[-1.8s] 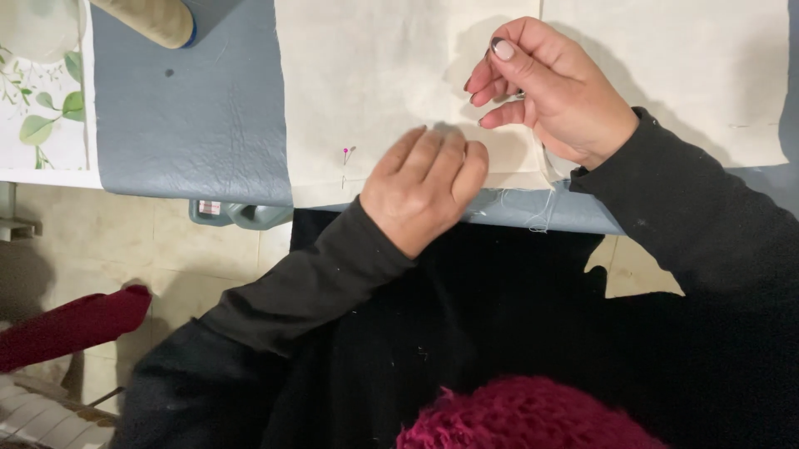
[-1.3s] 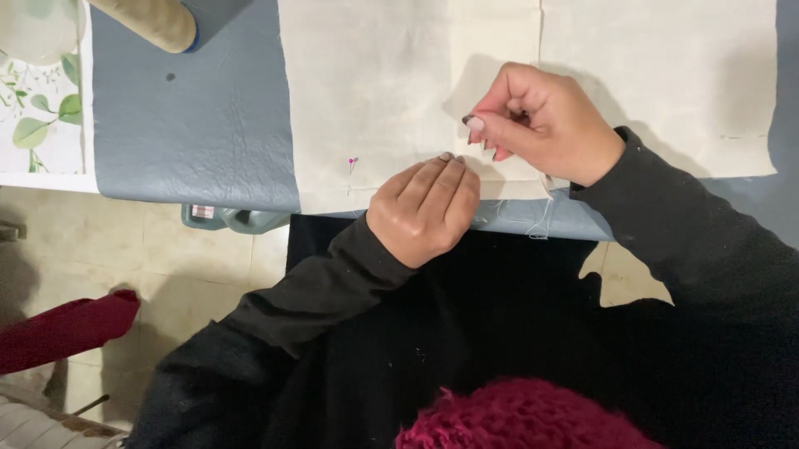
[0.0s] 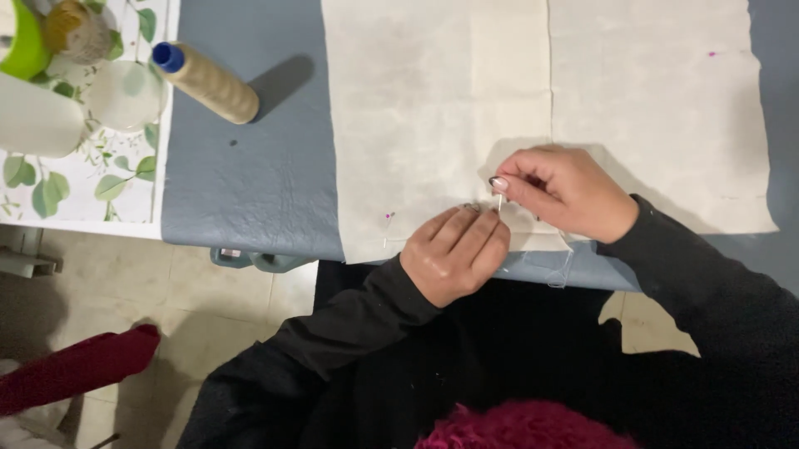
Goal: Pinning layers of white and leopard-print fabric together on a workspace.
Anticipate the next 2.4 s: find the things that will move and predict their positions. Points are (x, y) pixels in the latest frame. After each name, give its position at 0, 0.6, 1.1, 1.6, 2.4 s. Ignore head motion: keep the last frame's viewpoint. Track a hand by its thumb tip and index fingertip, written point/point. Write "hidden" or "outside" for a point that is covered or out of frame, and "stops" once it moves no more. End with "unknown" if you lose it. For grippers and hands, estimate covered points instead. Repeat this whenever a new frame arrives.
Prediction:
white and leopard-print layered fabric: (547, 94) (551, 105) (552, 108) (557, 85) (539, 79)
blue-headed sewing pin: (499, 200) (487, 200) (488, 201) (661, 137) (661, 137)
left hand: (490, 233)/(497, 225) (495, 238)/(499, 233) (495, 241)/(496, 239) (489, 241)/(500, 227) (435, 314)/(449, 303)
right hand: (501, 188)/(504, 188) (494, 198)/(502, 190) (492, 201)/(505, 198) (507, 192)/(501, 177) (619, 221)/(576, 187)

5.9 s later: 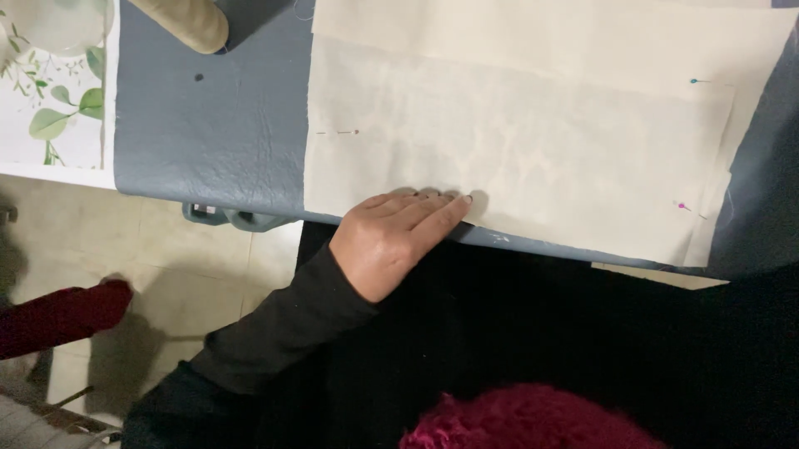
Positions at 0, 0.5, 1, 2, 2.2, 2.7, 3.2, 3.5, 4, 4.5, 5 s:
white and leopard-print layered fabric: (543, 75) (530, 80) (504, 87) (460, 90) (455, 90) (453, 87) (465, 84) (471, 83) (486, 62) (506, 7) outside
pale-headed sewing pin: hidden hidden (620, 124) (490, 183) (495, 189) (492, 202) (489, 199) (489, 200) (487, 200) (468, 160) (468, 160)
left hand: (442, 230)/(464, 193) (443, 251)/(464, 218) (432, 252)/(444, 222) (439, 216)/(446, 207) (445, 214)/(447, 189) (444, 225)/(445, 207) (442, 230)/(442, 208) (448, 234)/(452, 217) (453, 233)/(463, 219) (339, 184)/(359, 188) outside

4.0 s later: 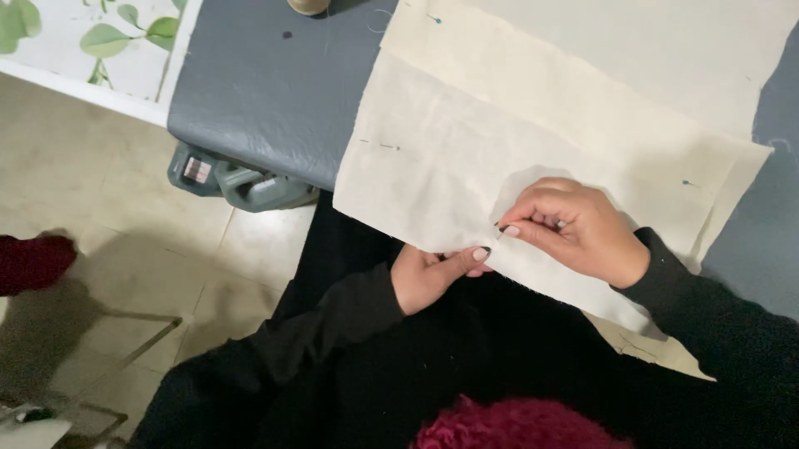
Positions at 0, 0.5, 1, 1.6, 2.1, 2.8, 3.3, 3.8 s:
white and leopard-print layered fabric: (562, 106) (585, 66) (622, 51) (689, 1) outside outside (752, 3) (794, 2)
pale-headed sewing pin: (497, 233) (487, 192) (487, 192) (487, 192) (487, 192) (487, 192) (487, 192) hidden
left hand: (480, 253)/(489, 242) (384, 181)/(396, 191) (394, 0)/outside outside outside (656, 224)/(695, 204) (683, 200)/(724, 180) (633, 148)/(702, 118)
right hand: (511, 230)/(505, 222) (595, 189)/(582, 161) outside outside outside (768, 196)/(793, 156) (776, 221)/(792, 177) outside

